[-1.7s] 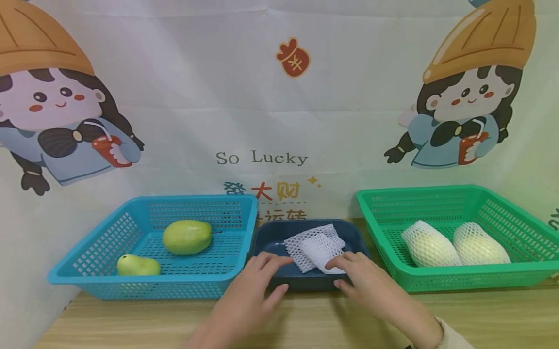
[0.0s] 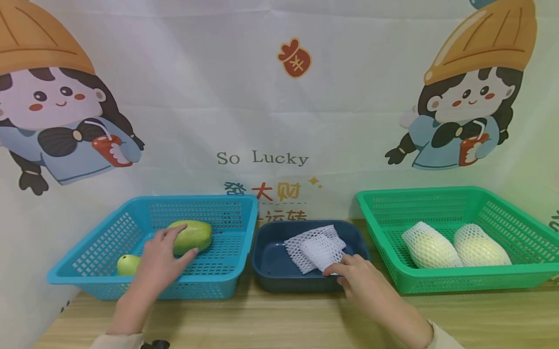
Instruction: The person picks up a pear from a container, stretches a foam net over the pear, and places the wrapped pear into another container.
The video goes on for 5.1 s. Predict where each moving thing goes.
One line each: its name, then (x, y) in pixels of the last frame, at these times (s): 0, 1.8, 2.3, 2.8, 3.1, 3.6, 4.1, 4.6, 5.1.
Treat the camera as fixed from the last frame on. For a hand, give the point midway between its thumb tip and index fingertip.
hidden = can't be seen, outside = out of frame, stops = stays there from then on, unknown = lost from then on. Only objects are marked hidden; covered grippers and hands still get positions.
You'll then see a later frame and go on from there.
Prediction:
green pear: (133, 266) hidden hidden (147, 263) (150, 243) (179, 229) (226, 263) (283, 324) (297, 332)

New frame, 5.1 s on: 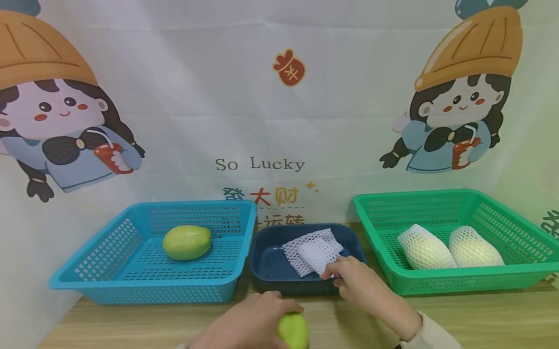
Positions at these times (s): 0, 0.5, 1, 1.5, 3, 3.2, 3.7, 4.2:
white foam net sleeve: (320, 255) (320, 255) (320, 255) (320, 255) (319, 255) (318, 255) (317, 252) (311, 244)
right hand: (321, 274) (321, 274) (319, 274) (314, 261) (314, 265) (316, 263) (319, 248) (316, 241)

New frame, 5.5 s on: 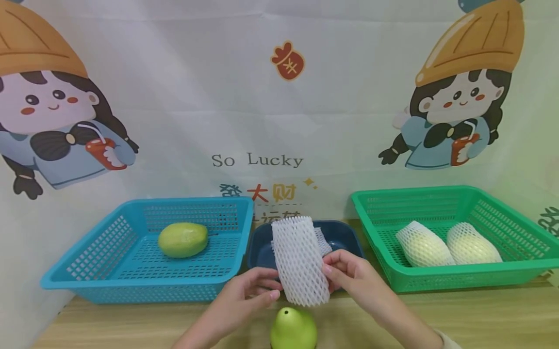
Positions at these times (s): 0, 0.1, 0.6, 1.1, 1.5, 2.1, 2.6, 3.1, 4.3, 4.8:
white foam net sleeve: (300, 261) (301, 262) (290, 269) (283, 281) (282, 287) (285, 301) (284, 304) (294, 279) (297, 288) (296, 289)
left hand: (274, 274) (273, 273) (266, 274) (261, 285) (261, 291) (270, 309) (277, 317) (279, 305) (288, 323) (288, 323)
right hand: (312, 260) (312, 262) (306, 269) (299, 279) (298, 284) (297, 296) (288, 305) (290, 298) (292, 313) (303, 291)

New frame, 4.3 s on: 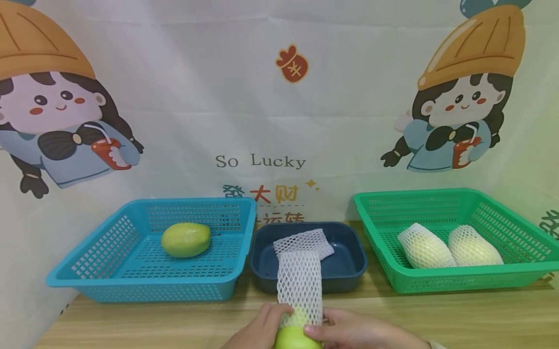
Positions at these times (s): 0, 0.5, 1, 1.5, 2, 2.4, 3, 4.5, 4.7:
white foam net sleeve: (300, 288) (298, 289) (300, 287) (301, 290) (297, 292) (297, 292) (295, 302) (298, 301) (297, 292)
left hand: (290, 323) (290, 323) (288, 320) (287, 324) (288, 327) (288, 324) (286, 326) (276, 327) (282, 321)
right hand: (294, 313) (305, 291) (290, 319) (290, 324) (295, 326) (297, 321) (299, 323) (307, 324) (308, 318)

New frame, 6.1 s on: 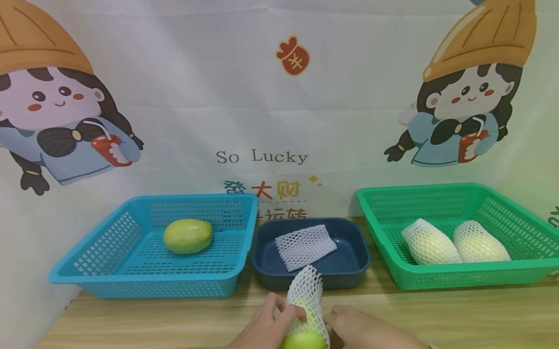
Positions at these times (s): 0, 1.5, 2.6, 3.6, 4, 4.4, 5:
green pear: (304, 332) (301, 329) (300, 327) (306, 325) (303, 313) (301, 307) (299, 305)
white foam net sleeve: (306, 302) (304, 299) (301, 311) (305, 314) (303, 305) (301, 302) (299, 301)
left hand: (300, 322) (294, 315) (286, 314) (279, 302) (279, 292) (284, 298) (283, 297)
right hand: (312, 327) (295, 314) (298, 315) (311, 313) (309, 301) (300, 294) (300, 293)

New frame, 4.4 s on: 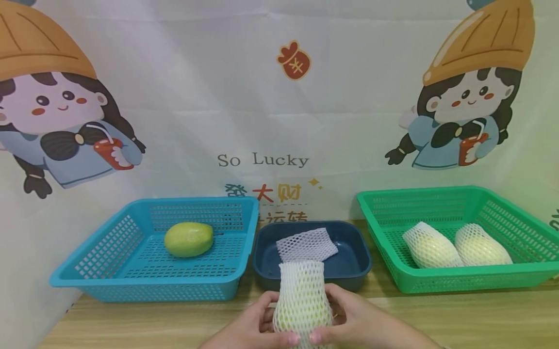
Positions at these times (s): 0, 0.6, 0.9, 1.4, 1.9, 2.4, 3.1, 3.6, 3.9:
green pear: (302, 310) (300, 309) (300, 308) (305, 306) (315, 296) (342, 258) (416, 224) (411, 242) (413, 246)
white foam net sleeve: (302, 305) (300, 304) (300, 304) (304, 302) (311, 295) (339, 257) (414, 225) (409, 240) (410, 244)
left hand: (286, 301) (285, 300) (288, 305) (293, 314) (290, 304) (259, 267) (217, 249) (211, 249) (202, 246)
right hand: (301, 297) (302, 297) (301, 297) (301, 291) (305, 281) (331, 250) (397, 218) (395, 235) (396, 236)

